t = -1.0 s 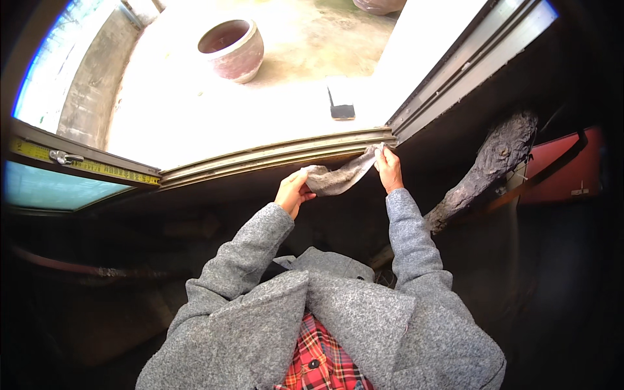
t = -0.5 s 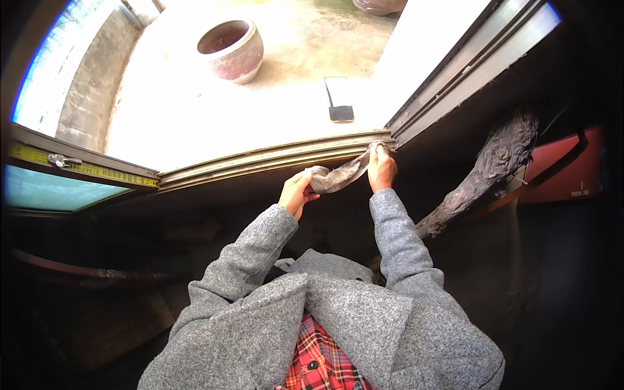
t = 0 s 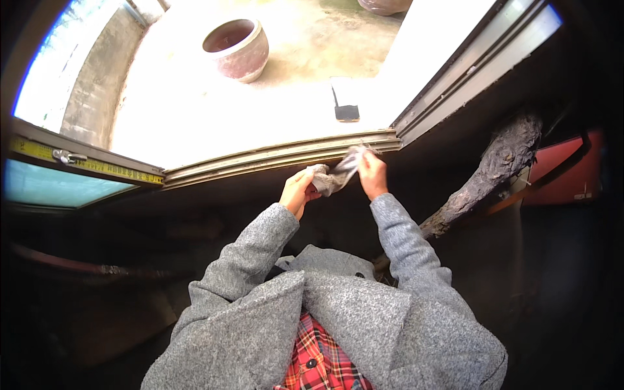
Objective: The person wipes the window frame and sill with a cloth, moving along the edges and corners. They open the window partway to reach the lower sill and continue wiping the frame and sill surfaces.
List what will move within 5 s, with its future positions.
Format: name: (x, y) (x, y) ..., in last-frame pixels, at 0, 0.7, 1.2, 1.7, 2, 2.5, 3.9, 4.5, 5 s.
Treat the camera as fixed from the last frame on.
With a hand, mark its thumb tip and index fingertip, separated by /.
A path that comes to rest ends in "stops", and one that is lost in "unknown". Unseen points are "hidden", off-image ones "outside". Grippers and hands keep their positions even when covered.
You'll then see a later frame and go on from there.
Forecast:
gray cleaning cloth: (336, 176) (348, 172) (348, 177) (344, 185) (319, 168) (255, 172) (188, 250) (234, 181) (233, 171)
left hand: (311, 171)/(321, 169) (339, 152)/(340, 159) (348, 161)/(353, 167) (305, 179)/(314, 177) (281, 178)/(288, 168) (222, 178)/(222, 170) (157, 262)/(161, 257) (193, 193)/(193, 186) (213, 174)/(212, 176)
right hand: (363, 155)/(362, 157) (365, 149)/(367, 152) (357, 156)/(356, 164) (388, 160)/(385, 166) (360, 148)/(361, 147) (293, 161)/(297, 158) (199, 219)/(209, 225) (270, 180)/(269, 178) (244, 170)/(248, 168)

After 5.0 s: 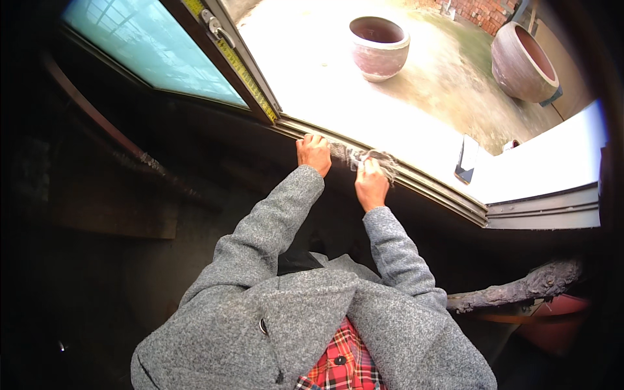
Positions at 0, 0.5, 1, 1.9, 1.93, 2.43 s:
gray cleaning cloth: (350, 156) (295, 139) (269, 170) (327, 139) (328, 140) (314, 186)
left hand: (327, 146)/(325, 146) (277, 133)/(285, 129) (228, 166)/(233, 161) (325, 136)/(321, 137) (324, 136)/(321, 138) (272, 172)/(281, 173)
right hand: (362, 162)/(365, 163) (305, 131)/(299, 138) (305, 157)/(301, 169) (332, 138)/(330, 145) (335, 138)/(331, 146) (343, 183)/(338, 189)

